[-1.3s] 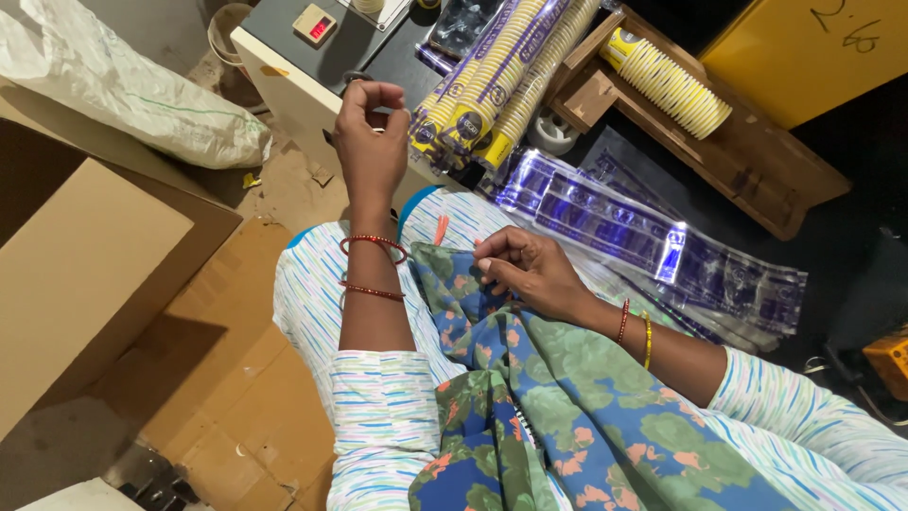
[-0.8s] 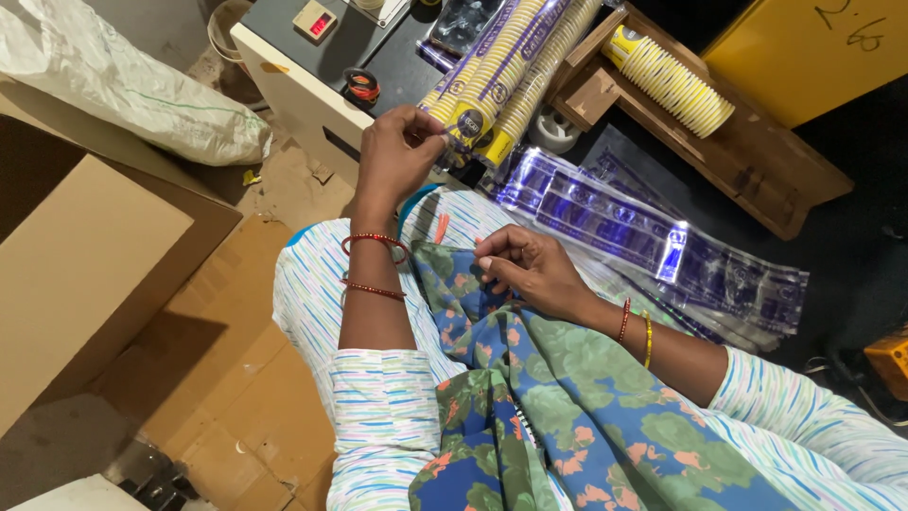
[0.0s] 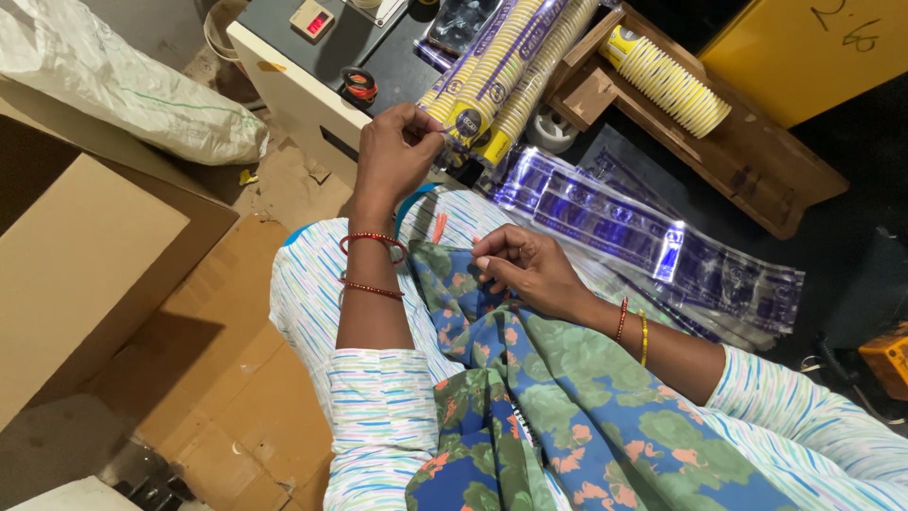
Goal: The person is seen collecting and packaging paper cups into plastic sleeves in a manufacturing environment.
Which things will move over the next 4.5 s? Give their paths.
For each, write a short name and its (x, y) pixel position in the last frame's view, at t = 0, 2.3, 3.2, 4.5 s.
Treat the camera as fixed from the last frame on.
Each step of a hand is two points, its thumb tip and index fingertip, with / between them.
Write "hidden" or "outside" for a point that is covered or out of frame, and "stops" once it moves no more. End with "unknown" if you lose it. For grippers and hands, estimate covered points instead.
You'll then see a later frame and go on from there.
long stack of yellow paper cups: (667, 81) (667, 81) (706, 62) (747, 13)
clear plastic sleeve with purple print: (650, 238) (650, 238) (650, 238) (673, 221)
left hand: (438, 133)/(435, 131) (453, 88)/(439, 92) (453, 72)/(439, 81) (569, 118)/(557, 118)

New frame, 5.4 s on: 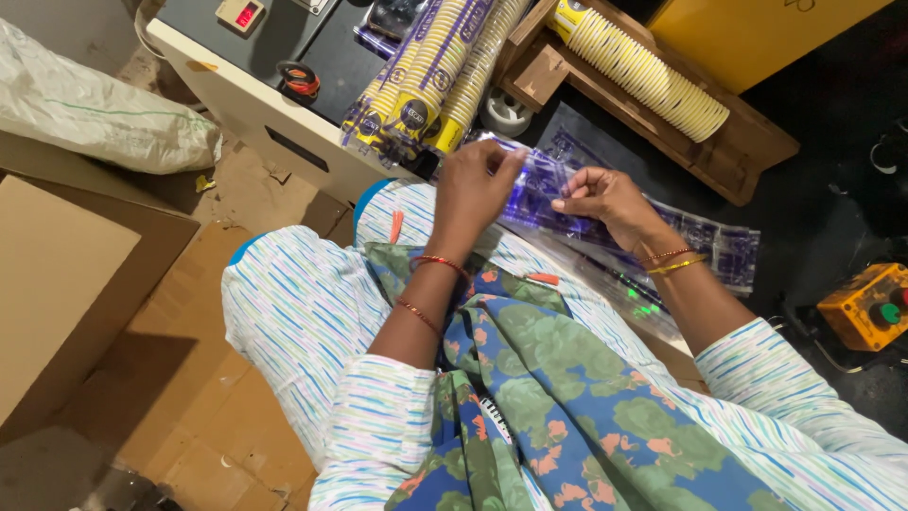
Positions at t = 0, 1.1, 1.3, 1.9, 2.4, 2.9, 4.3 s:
clear plastic sleeve with purple print: (610, 213) (610, 201) (631, 212) (624, 208) (613, 210) (619, 206) (572, 209)
left hand: (525, 150)/(506, 166) (509, 142)/(508, 150) (571, 180)/(564, 186) (603, 188)/(594, 162) (596, 184)/(572, 202) (601, 191)/(567, 212) (565, 170)/(562, 168)
right hand: (559, 208)/(569, 194) (646, 214)/(653, 167) (666, 156)/(654, 124) (629, 154)/(624, 139) (613, 165)/(612, 154) (624, 155)/(619, 147) (591, 189)/(600, 201)

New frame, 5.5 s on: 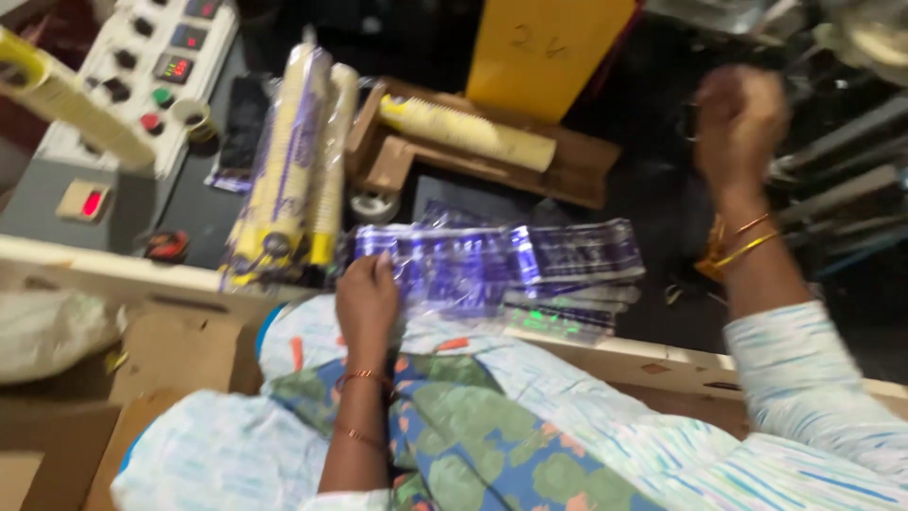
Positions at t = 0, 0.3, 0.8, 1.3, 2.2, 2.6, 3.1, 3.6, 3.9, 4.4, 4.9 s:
long stack of yellow paper cups: (468, 133) (468, 133) (468, 133) (468, 133) (483, 131) (475, 130) (480, 142) (458, 138) (456, 242) (470, 351) (436, 397)
clear plastic sleeve with purple print: (454, 277) (451, 273) (452, 273) (456, 269) (457, 266) (456, 268) (449, 274) (438, 280) (415, 286) (367, 274) (409, 364)
short stack of yellow paper cups: hidden hidden hidden (761, 43) (573, 155) (576, 159) (595, 192) stops
left hand: (385, 254)/(384, 265) (387, 258)/(386, 268) (387, 258)/(382, 268) (390, 254)/(388, 263) (392, 250)/(390, 260) (389, 251)/(386, 260) (374, 243)/(378, 255) (366, 248)/(371, 252) (358, 248)/(362, 246) (351, 262)/(339, 243) outside/(487, 498)

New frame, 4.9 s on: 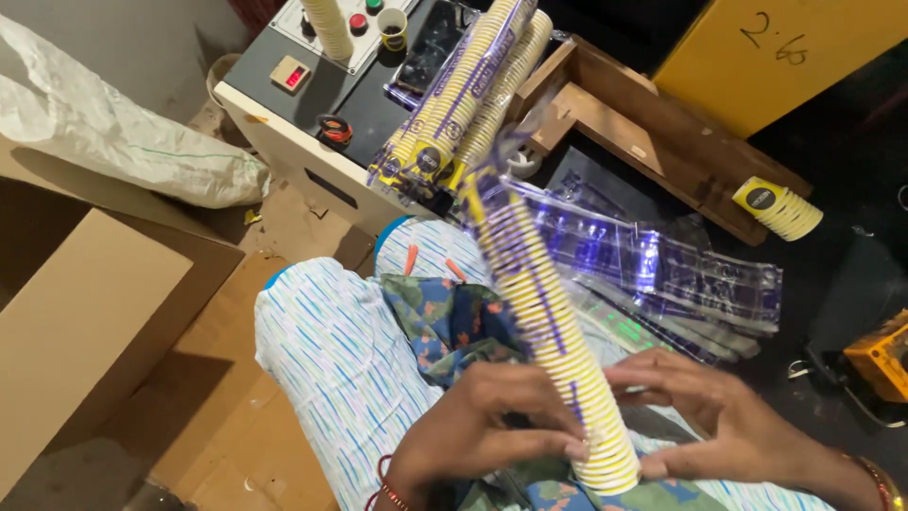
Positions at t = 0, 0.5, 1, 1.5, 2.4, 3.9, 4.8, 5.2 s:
long stack of yellow paper cups: (546, 329) (608, 220) (652, 182) (772, 326) (717, 243) (655, 253) (629, 241) (664, 220)
clear plastic sleeve with purple print: (532, 291) (603, 215) (661, 183) (784, 313) (728, 231) (655, 250) (628, 243) (664, 220)
left hand: (570, 444)/(573, 427) (738, 304)/(715, 292) (835, 334)/(795, 324) (720, 238)/(661, 182) (683, 257)/(730, 240) (675, 233)/(662, 211) (605, 166)/(594, 168) (639, 297)/(637, 219)
right hand: (645, 466)/(605, 378) (704, 311)/(703, 256) (718, 237)/(715, 178) (835, 185)/(803, 191) (849, 129)/(869, 118) (692, 283)/(699, 255) (685, 245)/(699, 263) (783, 188)/(767, 207)

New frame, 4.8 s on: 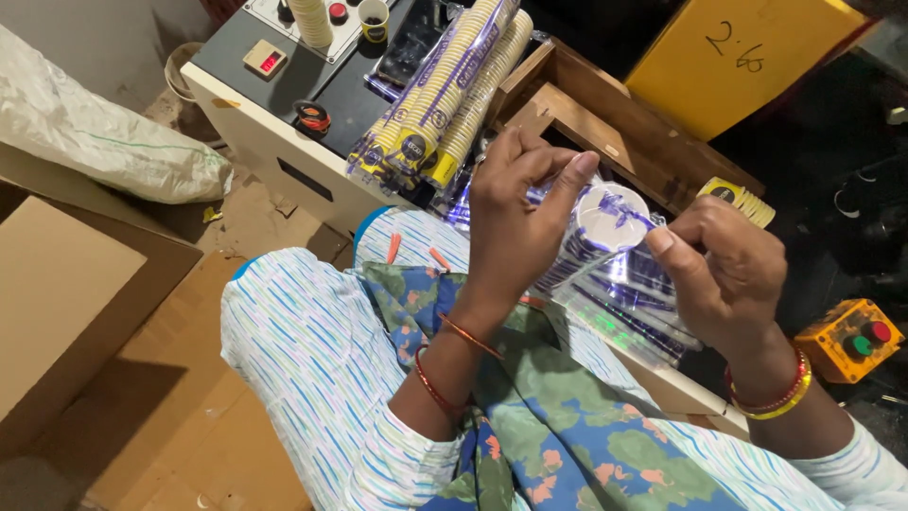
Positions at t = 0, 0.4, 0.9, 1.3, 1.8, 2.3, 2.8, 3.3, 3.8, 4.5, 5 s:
long stack of yellow paper cups: (607, 227) (637, 212) (427, 132) (491, 136) (616, 184) (609, 159) (527, 100) (443, 110) (443, 110) (444, 97) (456, 100)
clear plastic sleeve with purple print: (607, 227) (637, 212) (427, 132) (491, 136) (616, 184) (609, 159) (527, 100) (443, 110) (443, 110) (444, 97) (456, 100)
short stack of yellow paper cups: (738, 203) (733, 205) (731, 206) (585, 91) stops
cup stack packed in purple-printed sleeve: (454, 81) (454, 81) (454, 81) (454, 81) (454, 81) (469, 74) (433, 83) (411, 102) (384, 92) (548, 92) (515, 95)
left hand: (585, 155)/(573, 157) (611, 289)/(610, 213) (469, 142)/(442, 137) (529, 168)/(478, 126) (512, 155)/(470, 100) (470, 164)/(425, 114) (430, 125)/(390, 102) (425, 139)/(387, 106) (360, 125)/(340, 100) (453, 146)/(426, 113) (453, 172)/(412, 126)
right hand: (658, 234)/(670, 252) (745, 184)/(730, 202) (710, 205)/(772, 203) (555, 243)/(569, 193) (571, 247)/(597, 202) (575, 217)/(591, 191) (511, 136)/(521, 112) (493, 162)/(504, 124) (509, 182)/(515, 153) (528, 124)/(532, 115) (495, 141)/(528, 109)

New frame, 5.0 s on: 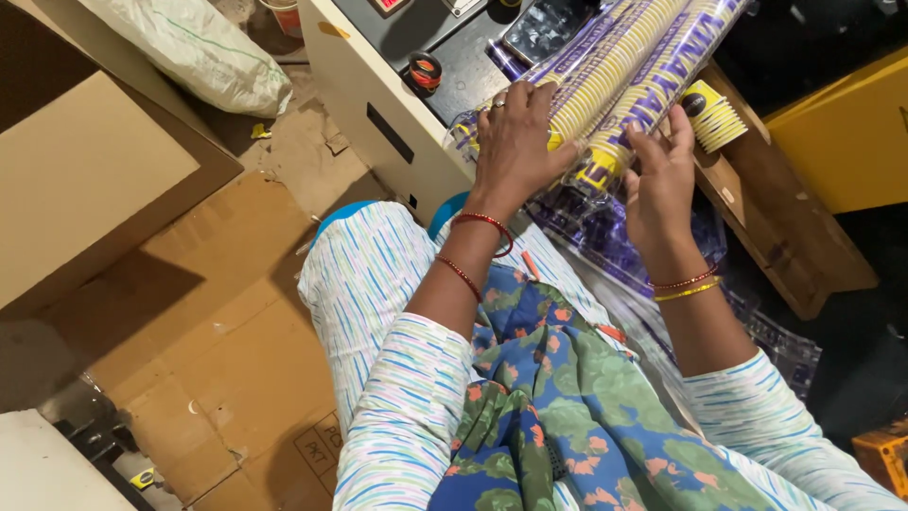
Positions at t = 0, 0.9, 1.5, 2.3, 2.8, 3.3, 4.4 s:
long stack of yellow paper cups: (603, 71) (608, 74) (610, 31) (610, 31) (610, 31) (610, 31) outside
clear plastic sleeve with purple print: (603, 71) (608, 74) (610, 31) (610, 31) (610, 31) (610, 31) outside
short stack of yellow paper cups: hidden hidden hidden hidden hidden outside (796, 107)
cup stack packed in purple-printed sleeve: (658, 85) (661, 89) (663, 49) (663, 49) (663, 49) (663, 49) (705, 16)
left hand: (574, 148)/(549, 84) (584, 150)/(556, 80) (504, 65)/(492, 24) (487, 65)/(479, 32) (489, 64)/(480, 38) (496, 58)/(488, 34) (617, 81)/(590, 28)
right hand: (634, 129)/(673, 105) (625, 135)/(653, 107) (696, 227)/(716, 206) outside unknown

